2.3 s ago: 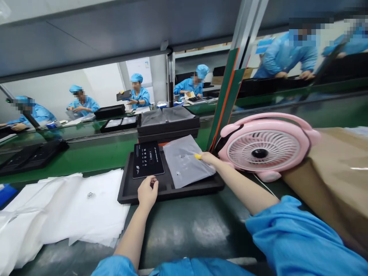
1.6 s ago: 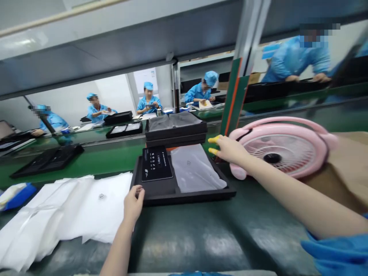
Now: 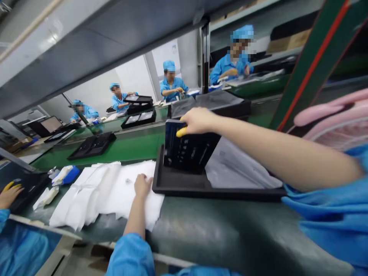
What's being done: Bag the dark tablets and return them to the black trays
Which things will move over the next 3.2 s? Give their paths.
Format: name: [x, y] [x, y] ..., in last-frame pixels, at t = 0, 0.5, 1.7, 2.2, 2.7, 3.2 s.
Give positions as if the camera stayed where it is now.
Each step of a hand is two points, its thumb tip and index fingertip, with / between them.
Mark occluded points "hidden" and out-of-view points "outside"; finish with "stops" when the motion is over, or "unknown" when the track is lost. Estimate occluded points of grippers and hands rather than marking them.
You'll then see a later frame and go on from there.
dark tablet: [190, 147] [311, 199] [226, 213] [234, 210] [233, 210] [210, 192]
translucent plastic bag: [130, 190] [136, 179] [154, 204] [150, 172] [144, 174] [177, 184]
left hand: [149, 179]/[147, 179] [143, 175]/[143, 179] [153, 180]/[153, 187] [194, 208]/[193, 219] [196, 184]/[194, 192] [226, 212]/[224, 215]
right hand: [177, 138]/[184, 130] [306, 171]/[305, 172] [234, 216]/[234, 215] [230, 197]/[231, 193] [224, 189]/[221, 190] [212, 185]/[215, 189]

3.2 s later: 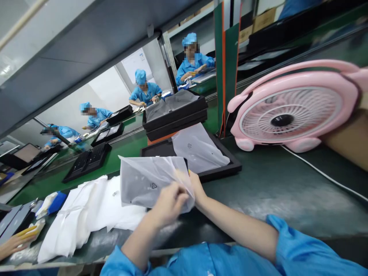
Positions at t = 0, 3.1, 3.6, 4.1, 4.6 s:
dark tablet: [155, 182] hidden [157, 161] [160, 162] [165, 159]
translucent plastic bag: [153, 182] hidden [156, 161] [159, 162] [165, 159]
right hand: [175, 176]/[180, 178] [183, 202]/[178, 201] [184, 201]/[179, 201] [184, 201]/[178, 201] [183, 205]/[178, 198]

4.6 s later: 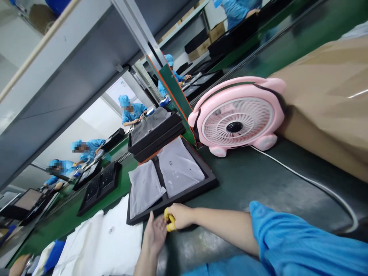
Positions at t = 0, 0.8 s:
left hand: [155, 213]/[161, 216] [155, 199]/[156, 199]
right hand: [170, 233]/[167, 225] [160, 212]/[155, 199]

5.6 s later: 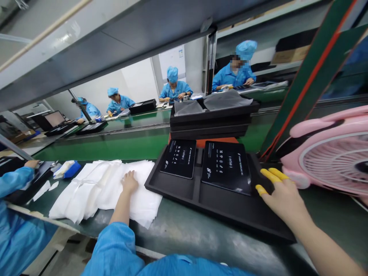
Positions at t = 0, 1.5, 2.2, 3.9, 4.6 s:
black foam tray: hidden [207, 182] [219, 169] stops
dark tablet: [226, 166] [226, 166] [226, 166] [235, 157] [234, 213]
translucent plastic bag: [133, 192] [133, 192] [133, 192] [133, 192] [159, 208]
left hand: [133, 181]/[133, 171] [145, 178]/[146, 176] [148, 177]/[148, 180] [142, 175]/[143, 179] [185, 201]/[186, 201]

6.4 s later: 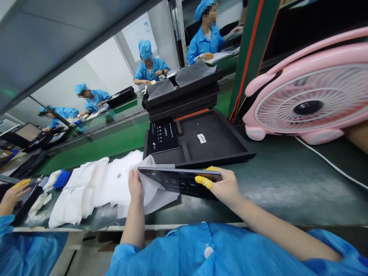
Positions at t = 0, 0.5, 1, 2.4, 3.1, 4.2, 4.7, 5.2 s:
dark tablet: [179, 182] [191, 169] hidden [205, 159] [211, 161] [204, 123] stops
translucent plastic bag: [151, 184] [156, 161] [166, 168] [204, 161] [210, 162] [204, 123] stops
translucent plastic bag: hidden [145, 191] [145, 191] [145, 191] [145, 191] [145, 191] [146, 177] [151, 174]
left hand: [136, 169]/[137, 175] [173, 182]/[174, 190] [220, 179]/[216, 186] [179, 158]/[178, 158] [186, 160]/[184, 164] [155, 161]/[158, 159] [165, 192]/[166, 186] [183, 189]/[181, 178]
right hand: [196, 177]/[200, 177] [210, 158]/[214, 159] unknown

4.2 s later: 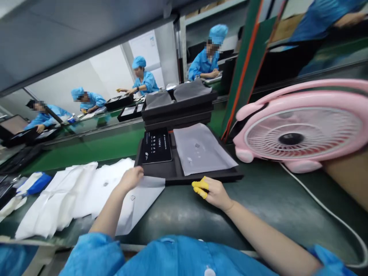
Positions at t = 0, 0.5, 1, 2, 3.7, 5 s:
dark tablet: [157, 146] [157, 146] [161, 149] [198, 179] hidden [155, 152]
translucent plastic bag: [137, 201] [132, 192] [140, 189] [141, 221] [139, 232] [152, 136]
left hand: [145, 173]/[148, 172] [151, 208]/[153, 201] [171, 206]/[170, 194] [155, 191]/[156, 197] [170, 193]/[170, 191] [144, 143]/[143, 147]
right hand: [195, 189]/[191, 189] [160, 153]/[159, 151] [154, 132]/[158, 132] [222, 180]/[224, 174] unknown

